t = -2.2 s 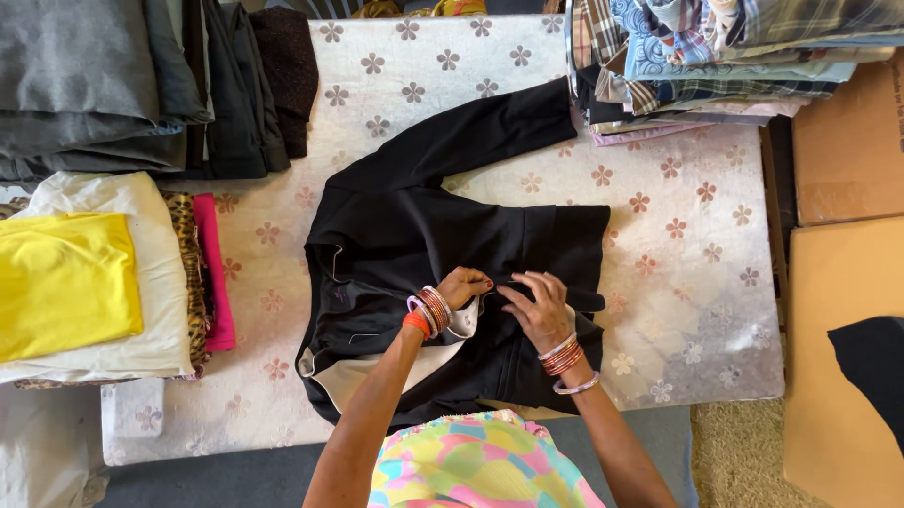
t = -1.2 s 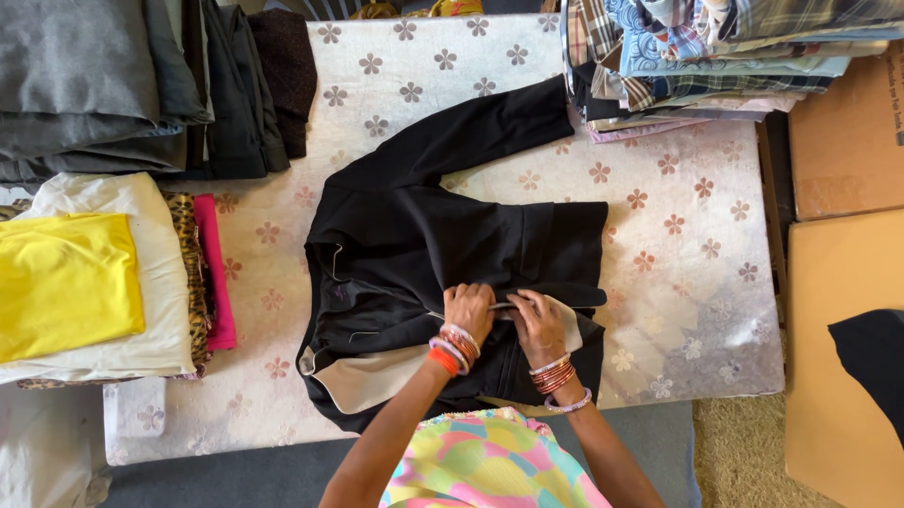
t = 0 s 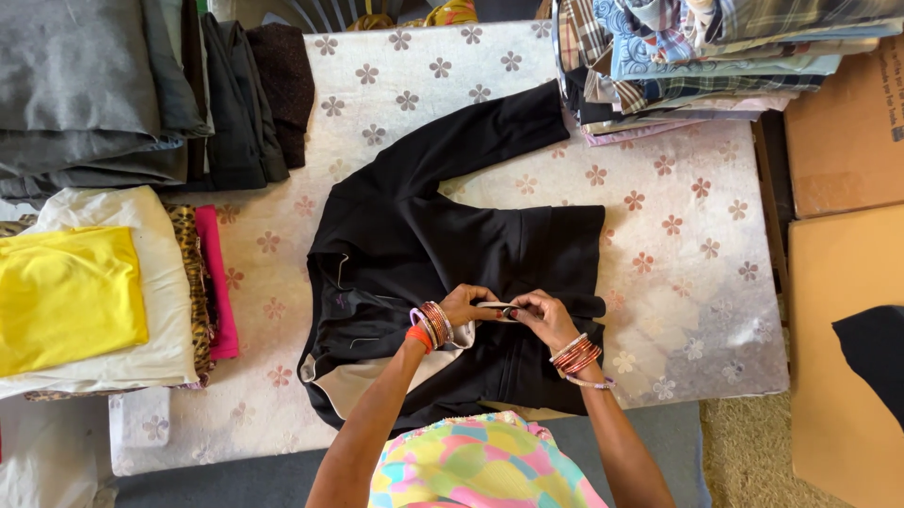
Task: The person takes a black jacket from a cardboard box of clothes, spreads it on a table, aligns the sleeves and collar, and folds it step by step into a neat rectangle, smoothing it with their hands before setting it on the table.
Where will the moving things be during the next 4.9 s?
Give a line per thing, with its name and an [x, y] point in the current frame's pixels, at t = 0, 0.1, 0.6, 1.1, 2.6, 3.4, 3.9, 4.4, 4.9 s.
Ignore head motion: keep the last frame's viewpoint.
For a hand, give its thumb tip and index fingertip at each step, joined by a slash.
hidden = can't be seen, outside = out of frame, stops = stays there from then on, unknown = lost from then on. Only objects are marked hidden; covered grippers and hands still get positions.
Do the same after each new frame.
left hand: [499, 316]/[497, 311] [500, 314]/[498, 312] [498, 300]/[493, 293] [498, 306]/[496, 296] [478, 337]/[472, 310] [465, 316]/[471, 306] [467, 315]/[470, 309] [477, 323]/[472, 315] [470, 332]/[467, 319]
right hand: [514, 312]/[513, 305] [514, 311]/[512, 305] [511, 300]/[512, 293] [506, 305]/[512, 296] [485, 322]/[487, 314] [478, 332]/[482, 322] [479, 326]/[480, 324] [484, 320]/[489, 316] [492, 352]/[485, 338]

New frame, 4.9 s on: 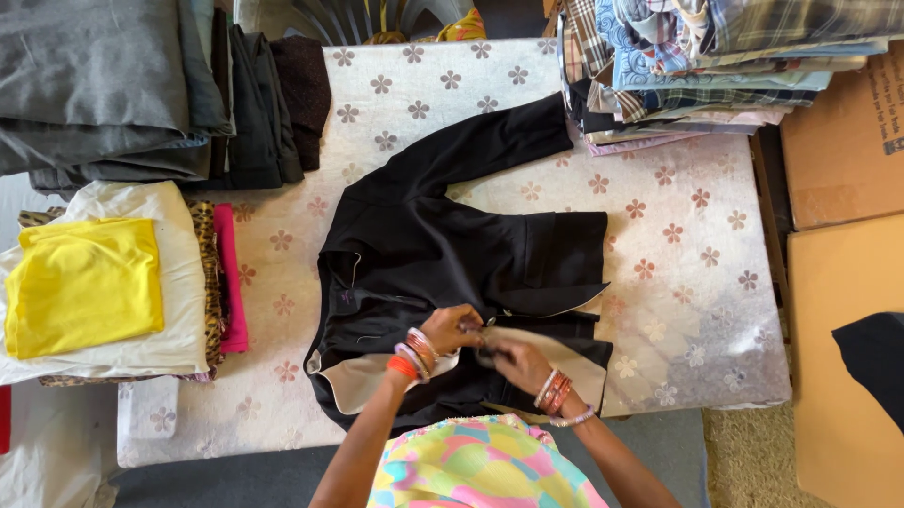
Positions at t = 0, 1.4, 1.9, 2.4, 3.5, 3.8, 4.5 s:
black jacket with beige lining: [458, 282] [464, 232] [452, 213] [450, 221] [452, 252] [457, 251] [455, 220]
left hand: [476, 334]/[473, 320] [367, 127]/[361, 112] [431, 291]/[419, 258] [379, 295]/[357, 262] [345, 390]/[353, 373] [339, 372]/[346, 360] [433, 351]/[372, 329]
right hand: [497, 353]/[491, 340] [588, 171]/[603, 170] [524, 271]/[538, 235] [533, 269]/[527, 253] [598, 425]/[606, 421] [596, 385]/[602, 382] [568, 260]/[593, 241]

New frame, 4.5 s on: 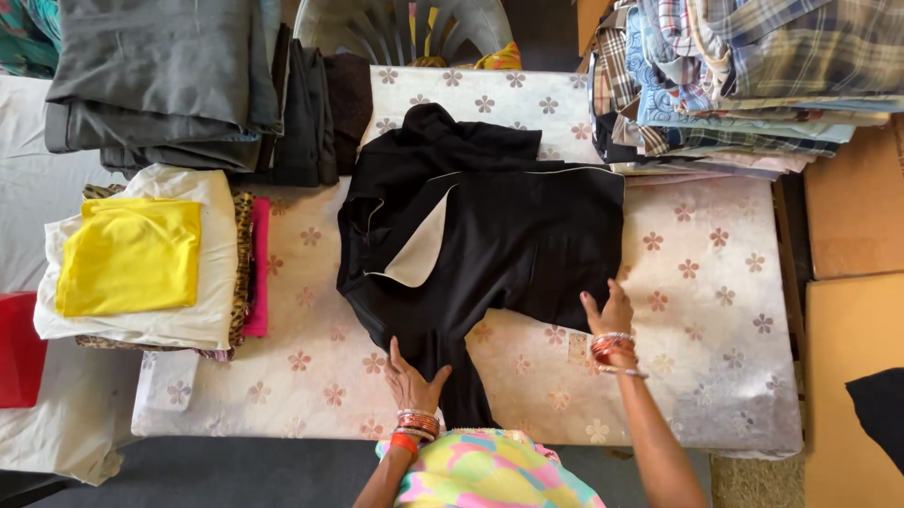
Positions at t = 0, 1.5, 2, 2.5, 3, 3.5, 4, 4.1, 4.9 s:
black jacket with beige lining: [477, 243] [466, 277] [466, 285] [460, 287] [464, 284] [444, 296] [450, 299] [454, 302] [461, 294]
left hand: [444, 364]/[390, 335] [342, 395]/[333, 390] [329, 325]/[306, 335] [318, 333]/[294, 331] [404, 305]/[380, 265] [347, 365]/[352, 352] [348, 355]/[353, 341] [394, 342]/[394, 321] [427, 373]/[413, 370]
right hand: [581, 291]/[606, 275] [596, 373]/[600, 359] [574, 390]/[581, 376] [574, 400]/[583, 379] [584, 295]/[617, 286] [585, 422]/[570, 411] [559, 329]/[576, 310] [552, 318]/[572, 297] [518, 362]/[521, 326]

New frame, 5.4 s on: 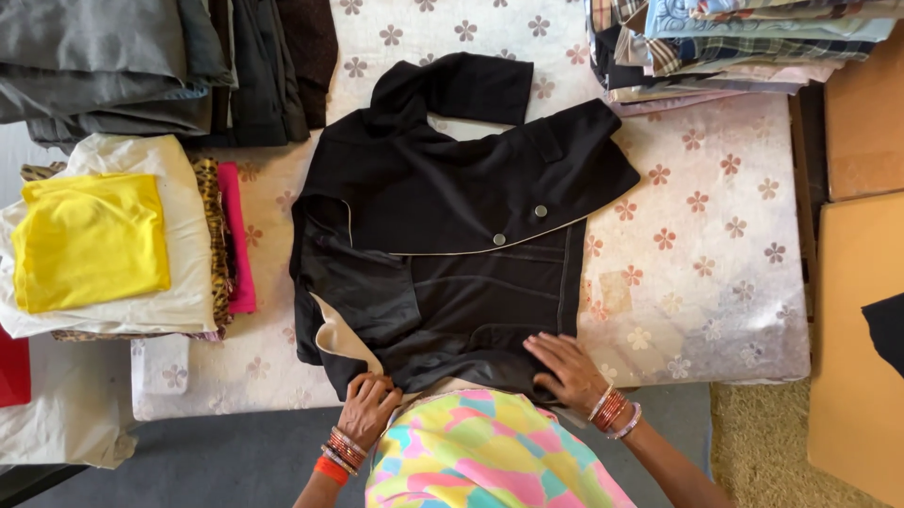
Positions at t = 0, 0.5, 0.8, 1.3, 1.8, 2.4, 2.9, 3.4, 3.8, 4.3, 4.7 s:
black jacket with beige lining: [446, 254] [446, 253] [444, 250] [434, 250] [444, 250] [428, 248] [416, 221] [392, 224] [406, 223] [407, 216] [406, 215]
left hand: [394, 403]/[397, 391] [391, 404]/[378, 396] [389, 396]/[375, 366] [353, 281]/[337, 261] [355, 264]/[324, 244] [294, 301]/[273, 309] [284, 299]/[279, 307] [305, 287]/[296, 274] [364, 292]/[334, 257] [373, 306]/[332, 254] [377, 309]/[335, 253]
right hand: [535, 380]/[527, 343] [545, 382]/[529, 370] [554, 386]/[540, 372] [566, 372]/[538, 358] [533, 295]/[557, 259] [327, 202]/[323, 169] [313, 120]/[301, 119] [271, 128]/[266, 106] [318, 195]/[310, 170] [338, 185]/[330, 164] [325, 194]/[324, 173]

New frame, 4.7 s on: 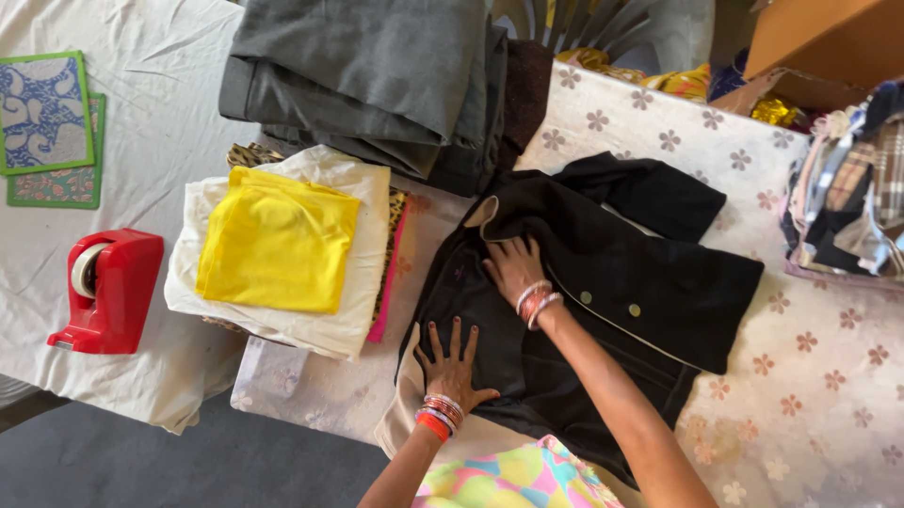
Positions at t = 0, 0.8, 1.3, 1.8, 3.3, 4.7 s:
black jacket with beige lining: [561, 317] [561, 340] [553, 334] [553, 344] [564, 348] [561, 342]
left hand: [498, 398]/[473, 325] [406, 411]/[380, 395] [423, 423]/[383, 398] [409, 465]/[403, 434] [451, 451]/[426, 421] outside/[378, 470]
right hand: [485, 267]/[487, 244] outside outside outside [631, 505]/[656, 489] [644, 492]/[633, 472]

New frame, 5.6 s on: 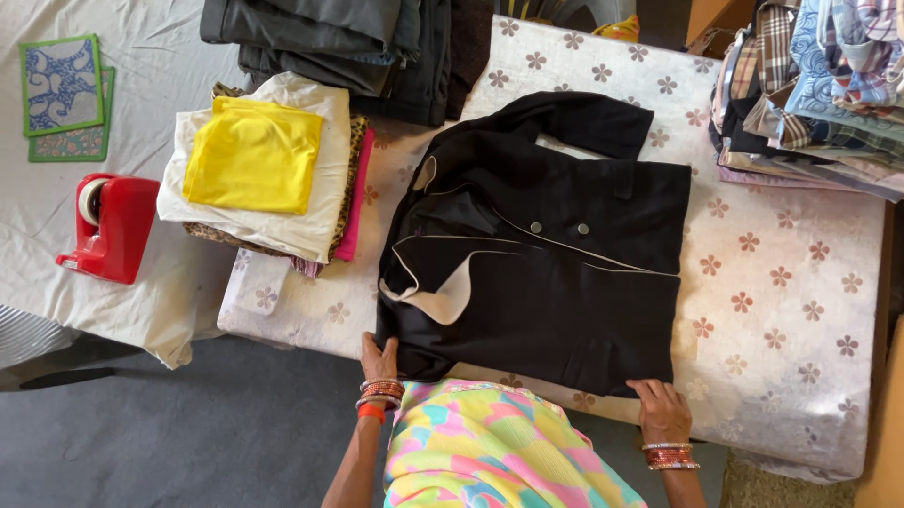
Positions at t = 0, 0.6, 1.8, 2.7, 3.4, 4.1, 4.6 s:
left hand: [394, 336]/[376, 337] [431, 314]/[415, 279] [349, 312]/[340, 294] [395, 340]/[379, 325] [369, 335]/[362, 339] [412, 271]/[382, 255] [412, 272]/[398, 249]
right hand: [645, 396]/[629, 381] [598, 378]/[596, 363] [613, 373]/[633, 345] stops

